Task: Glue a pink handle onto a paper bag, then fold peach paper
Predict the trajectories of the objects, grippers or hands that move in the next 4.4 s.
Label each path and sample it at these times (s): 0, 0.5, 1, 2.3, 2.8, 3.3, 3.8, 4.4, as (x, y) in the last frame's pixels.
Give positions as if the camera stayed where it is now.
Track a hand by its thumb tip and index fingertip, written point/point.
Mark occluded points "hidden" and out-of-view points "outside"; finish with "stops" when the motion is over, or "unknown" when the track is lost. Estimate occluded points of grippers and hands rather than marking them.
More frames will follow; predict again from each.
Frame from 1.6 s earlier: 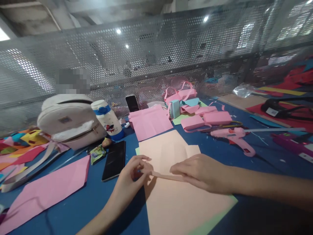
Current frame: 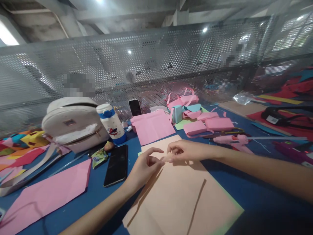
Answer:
creased peach paper sheet: (169, 199) (174, 197) (181, 196) (171, 202) (178, 201) (188, 202) (183, 190) (184, 189)
left hand: (168, 161)/(163, 155) (171, 168)/(156, 180) (161, 180)/(146, 193) (147, 167)/(149, 175) (155, 170)/(156, 174) (170, 188)/(168, 194) (171, 158)/(173, 174) (171, 159)/(163, 174)
right hand: (170, 163)/(171, 160) (174, 159)/(174, 160) (176, 163)/(177, 165) (193, 172)/(195, 172) (185, 176)/(188, 175) (179, 169)/(180, 170) (169, 158)/(167, 152) (169, 162)/(167, 157)

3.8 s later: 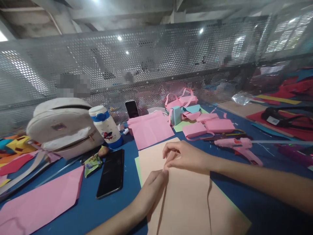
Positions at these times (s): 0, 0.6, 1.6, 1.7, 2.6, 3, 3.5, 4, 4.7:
creased peach paper sheet: (185, 204) (186, 203) (193, 201) (193, 202) (182, 174) (180, 176) (198, 195) (195, 199) (181, 199)
left hand: (171, 167)/(173, 184) (171, 168)/(162, 184) (165, 170)/(168, 179) (164, 171)/(168, 176) (166, 168)/(168, 161) (163, 171)/(165, 162) (181, 182)/(184, 173) (174, 172)/(171, 194) (167, 165)/(158, 183)
right hand: (168, 166)/(166, 159) (168, 170)/(166, 165) (166, 170)/(165, 171) (166, 170)/(164, 171) (164, 176)/(153, 167) (168, 177)/(154, 167) (168, 170)/(168, 168) (167, 168)/(169, 168) (165, 166)/(168, 168)

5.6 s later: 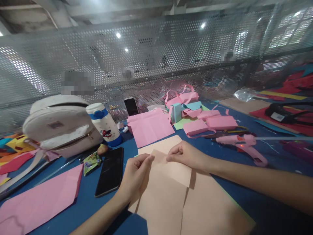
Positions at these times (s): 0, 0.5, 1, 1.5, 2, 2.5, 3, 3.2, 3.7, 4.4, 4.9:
creased peach paper sheet: (162, 193) (154, 184) (146, 175) (173, 207) (166, 199) (158, 191) (155, 181) (156, 190) (169, 202) (175, 202) (188, 202)
left hand: (155, 154)/(151, 168) (147, 149)/(145, 160) (143, 146)/(141, 156) (170, 172)/(156, 183) (163, 165)/(160, 175) (156, 156)/(156, 157) (151, 152)/(153, 152) (155, 156)/(157, 159) (166, 171)/(166, 177) (167, 172)/(168, 176) (168, 182)/(166, 174)
right hand: (164, 160)/(170, 164) (166, 154)/(177, 158) (167, 155)/(176, 158) (166, 164)/(172, 167) (166, 165)/(173, 165) (165, 156)/(182, 157) (168, 153)/(172, 158) (167, 157)/(174, 161) (167, 162)/(175, 166) (174, 164)/(163, 156) (195, 160)/(184, 157)

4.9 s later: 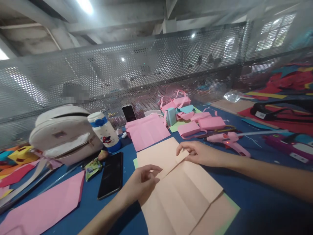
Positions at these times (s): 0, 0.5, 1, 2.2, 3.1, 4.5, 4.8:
creased peach paper sheet: (182, 196) (189, 209) (182, 214) (159, 180) (156, 183) (154, 172) (155, 170)
left hand: (163, 179)/(162, 173) (153, 187)/(155, 186) (162, 184)/(158, 171) (147, 183)/(146, 169) (175, 218)/(179, 195) (171, 195)/(178, 184) (171, 196)/(179, 182)
right hand: (188, 158)/(178, 156) (184, 175)/(178, 172) (169, 172)/(167, 175) (181, 159)/(179, 153) (178, 178)/(178, 179) (171, 168)/(172, 170) (178, 183)/(179, 181)

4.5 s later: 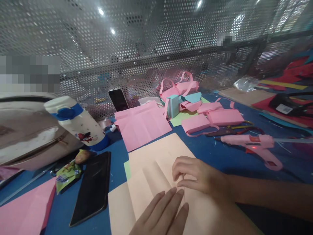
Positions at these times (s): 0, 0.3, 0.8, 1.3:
left hand: (177, 226)/(187, 206) (176, 223)/(187, 204) (176, 222)/(187, 204) outside/(187, 204)
right hand: (176, 183)/(178, 185) (188, 209)/(188, 201) (199, 188)/(183, 181) (194, 179)/(185, 172)

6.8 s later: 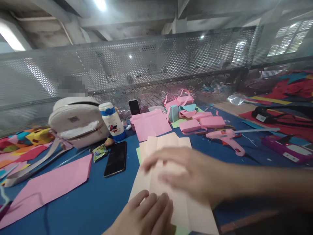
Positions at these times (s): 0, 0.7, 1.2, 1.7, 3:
creased peach paper sheet: (169, 183) (158, 180) (160, 184) (147, 192) (174, 179)
left hand: (167, 219)/(172, 204) (114, 179)/(126, 177) (117, 175)/(118, 178) (126, 152)/(127, 156) (152, 171)/(150, 174)
right hand: (161, 160)/(150, 153) (182, 149)/(178, 141) (197, 164)/(186, 151) (185, 148)/(181, 145) (185, 159)/(187, 160)

